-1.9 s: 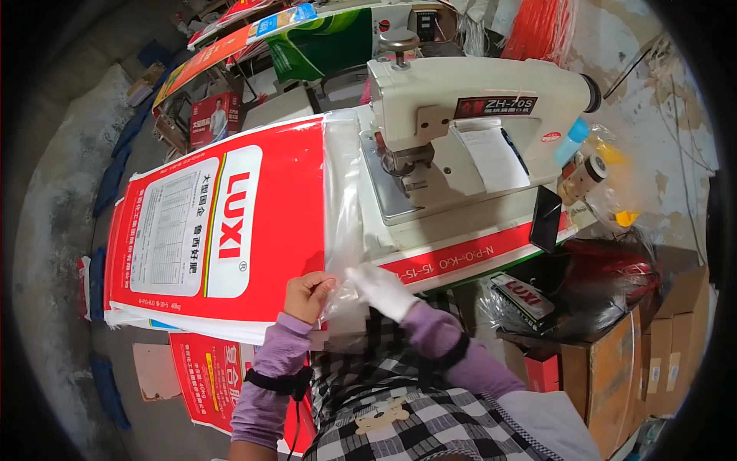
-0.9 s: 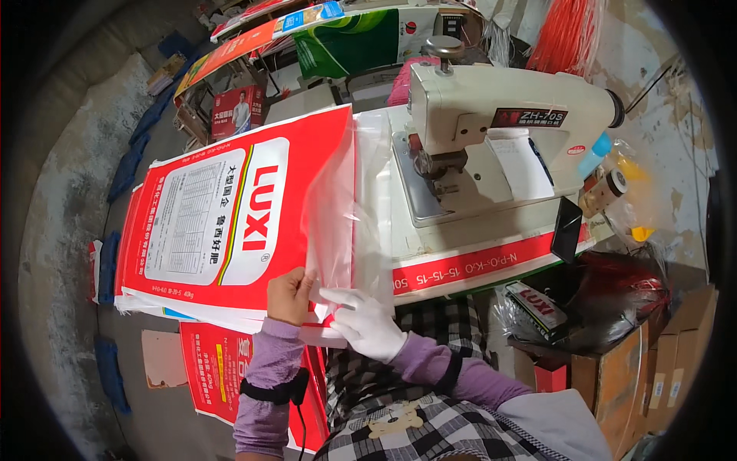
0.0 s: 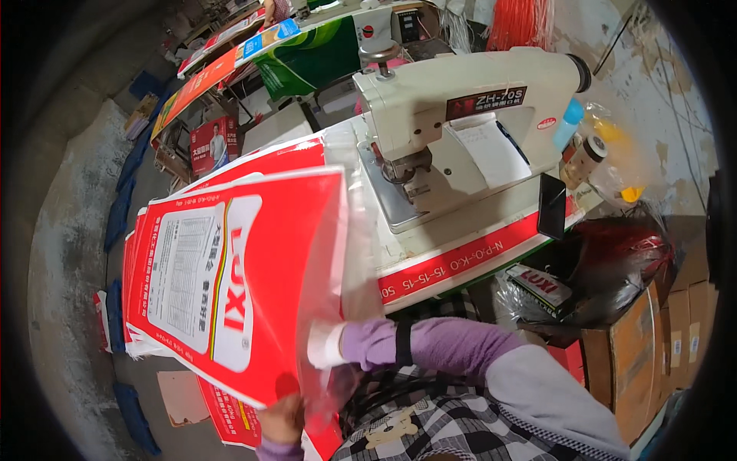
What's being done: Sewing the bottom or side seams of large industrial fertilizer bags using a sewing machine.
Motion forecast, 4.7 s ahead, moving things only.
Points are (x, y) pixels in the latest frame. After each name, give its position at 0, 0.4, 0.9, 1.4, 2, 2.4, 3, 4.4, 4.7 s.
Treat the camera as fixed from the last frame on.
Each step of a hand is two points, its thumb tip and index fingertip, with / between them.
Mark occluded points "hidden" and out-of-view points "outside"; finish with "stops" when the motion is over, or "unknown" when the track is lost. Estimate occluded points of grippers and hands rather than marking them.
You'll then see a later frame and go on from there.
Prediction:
red LUXI fertilizer bag: (230, 277) (232, 298) (229, 308) (248, 263) (318, 275) (334, 244) (275, 238) (303, 202) (290, 200)
left hand: (302, 402)/(298, 404) (268, 435)/(267, 430) (265, 444)/(263, 439) (232, 166)/(237, 158) (351, 183)/(369, 181) (360, 171)/(367, 161) (349, 365)/(352, 355) (346, 333)/(351, 323) (397, 317)/(416, 309)
right hand: (311, 339)/(311, 335) (383, 219)/(401, 205) (362, 236)/(363, 220) (404, 303)/(399, 283) (465, 335)/(458, 326) (452, 339)/(444, 327) (362, 286)/(358, 273) (406, 287)/(406, 251) (380, 238)/(383, 238)

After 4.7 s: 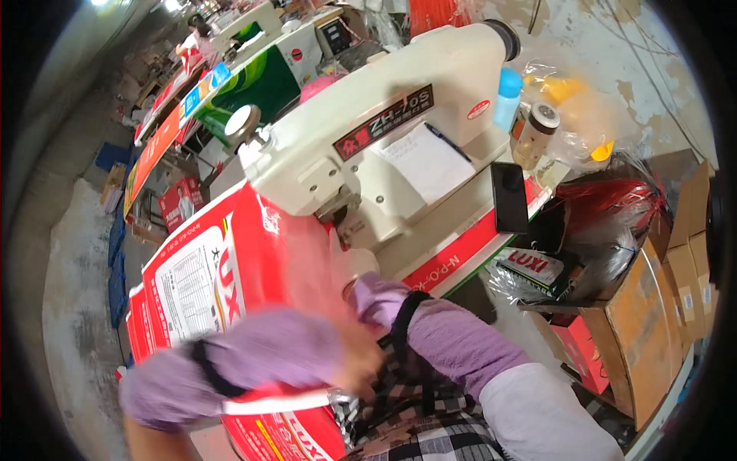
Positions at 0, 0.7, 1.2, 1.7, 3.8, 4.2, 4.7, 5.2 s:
red LUXI fertilizer bag: (236, 271) (266, 286) (249, 265) (228, 328) (210, 448) stops
red LUXI fertilizer bag: (158, 341) (158, 341) (158, 341) (158, 341) (204, 324) (213, 320) (198, 325) (199, 324)
left hand: (348, 365)/(369, 352) (393, 396)/(398, 380) (126, 253)/(124, 250) (191, 439)/(190, 435) (334, 366)/(317, 364) (324, 334)/(324, 334) (270, 358)/(279, 358) (281, 358)/(288, 370)
right hand: (343, 272)/(347, 271) (358, 258)/(358, 230) (370, 322)/(369, 317) (364, 331)/(361, 321) (368, 411)/(369, 406) (352, 331)/(359, 323) (298, 359)/(300, 344) (305, 386)/(301, 383)

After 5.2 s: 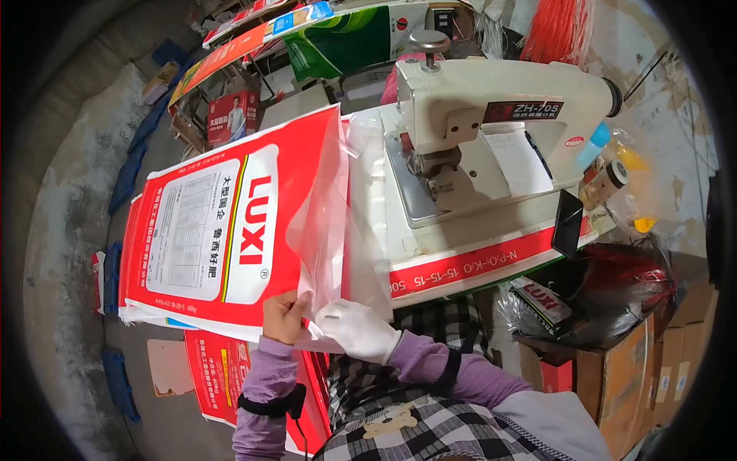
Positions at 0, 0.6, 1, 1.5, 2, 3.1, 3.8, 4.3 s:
red LUXI fertilizer bag: (236, 225) (238, 239) (239, 265) (232, 276) (259, 259) (332, 166) (373, 214) (381, 221)
left hand: (307, 294)/(308, 309) (300, 352)/(301, 351) (248, 427)/(253, 415) (248, 426)/(243, 420) (190, 142)/(197, 127) (352, 243)/(360, 228) (407, 337)/(414, 326) (410, 368)/(419, 360)
right hand: (329, 331)/(324, 327) (311, 320)/(314, 318) (393, 218)/(404, 204) (391, 218)/(392, 211) (367, 313)/(364, 290) (425, 272)/(429, 236) (422, 258)/(414, 239) (403, 300)/(420, 273)

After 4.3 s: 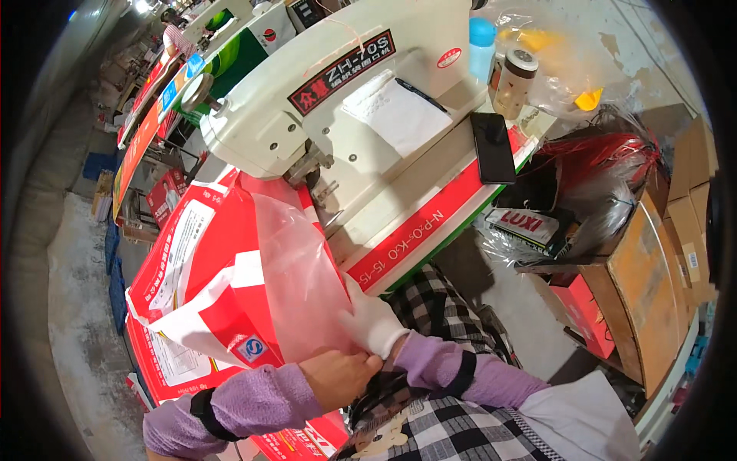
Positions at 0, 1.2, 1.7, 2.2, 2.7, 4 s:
red LUXI fertilizer bag: (236, 282) (217, 269) (221, 281) (227, 274) (217, 257) (224, 331)
left hand: (363, 380)/(371, 369) (314, 341)/(317, 327) (379, 380)/(361, 365) (340, 342)/(346, 329) (334, 347)/(321, 311) (301, 235)/(284, 212)
right hand: (340, 315)/(350, 279) (346, 308)/(333, 289) (376, 350)/(370, 339) (348, 299)/(349, 252) (331, 239)/(324, 208) (380, 360)/(371, 353)

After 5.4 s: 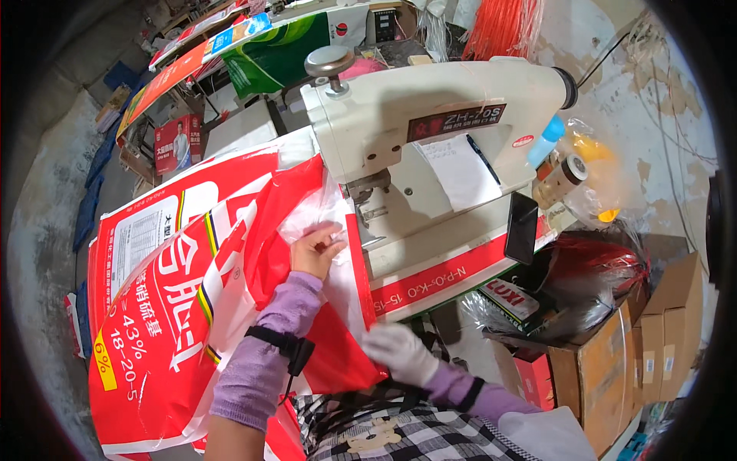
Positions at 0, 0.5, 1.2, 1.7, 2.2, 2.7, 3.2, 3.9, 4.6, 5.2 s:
red LUXI fertilizer bag: (213, 311) (198, 336) (215, 232) (172, 326) (198, 438) (213, 424) (216, 418) (182, 439) stops
red LUXI fertilizer bag: (155, 225) (155, 225) (155, 225) (155, 225) (155, 225) (155, 225) (155, 225) (170, 289) stops
left hand: (342, 245)/(337, 231) (337, 225)/(320, 214) (177, 345)/(179, 325) (175, 426)/(186, 412) outside outside outside (317, 316)/(308, 313) (279, 312)/(282, 318) (253, 321)/(258, 316)
right hand: (384, 358)/(368, 348) (366, 391)/(382, 387) (326, 337)/(331, 324) (297, 386)/(281, 358) (265, 421)/(244, 398) (264, 370)/(271, 370) (289, 366)/(290, 364) (337, 403)/(329, 394) (284, 329)/(294, 326) (270, 355)/(273, 335)

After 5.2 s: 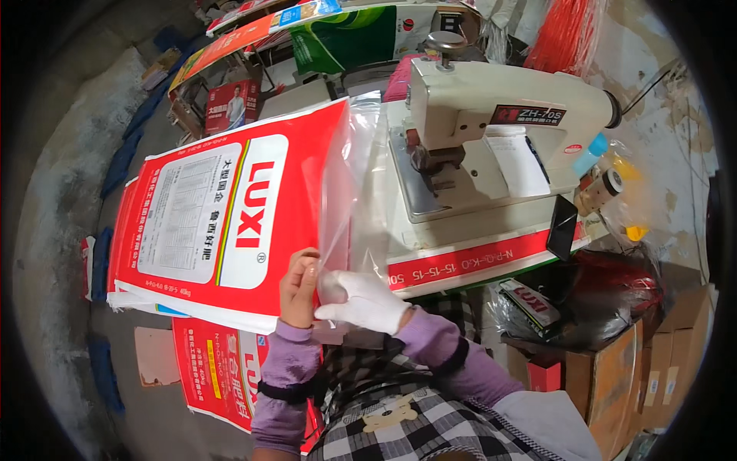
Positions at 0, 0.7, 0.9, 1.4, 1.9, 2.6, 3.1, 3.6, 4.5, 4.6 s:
red LUXI fertilizer bag: (236, 213) (233, 210) (230, 217) (236, 258) (228, 262) (282, 254) (319, 254) (299, 180) (278, 201) (279, 207)
left hand: (314, 267)/(320, 263) (308, 284)/(304, 294) (299, 319)/(296, 320) (239, 416)/(239, 397) (234, 410)/(231, 407) (272, 122)/(272, 119) (389, 165)/(404, 168) (373, 258)/(375, 244) (409, 318)/(409, 313) (403, 330)/(399, 325)
right hand: (327, 302)/(332, 284) (315, 330)/(317, 324) (322, 290)/(324, 295) (397, 210)/(408, 202) (394, 213)/(397, 205) (430, 302)/(432, 283) (465, 338)/(464, 327) (436, 276)/(433, 254) (413, 285)/(405, 269) (415, 283)/(408, 267)

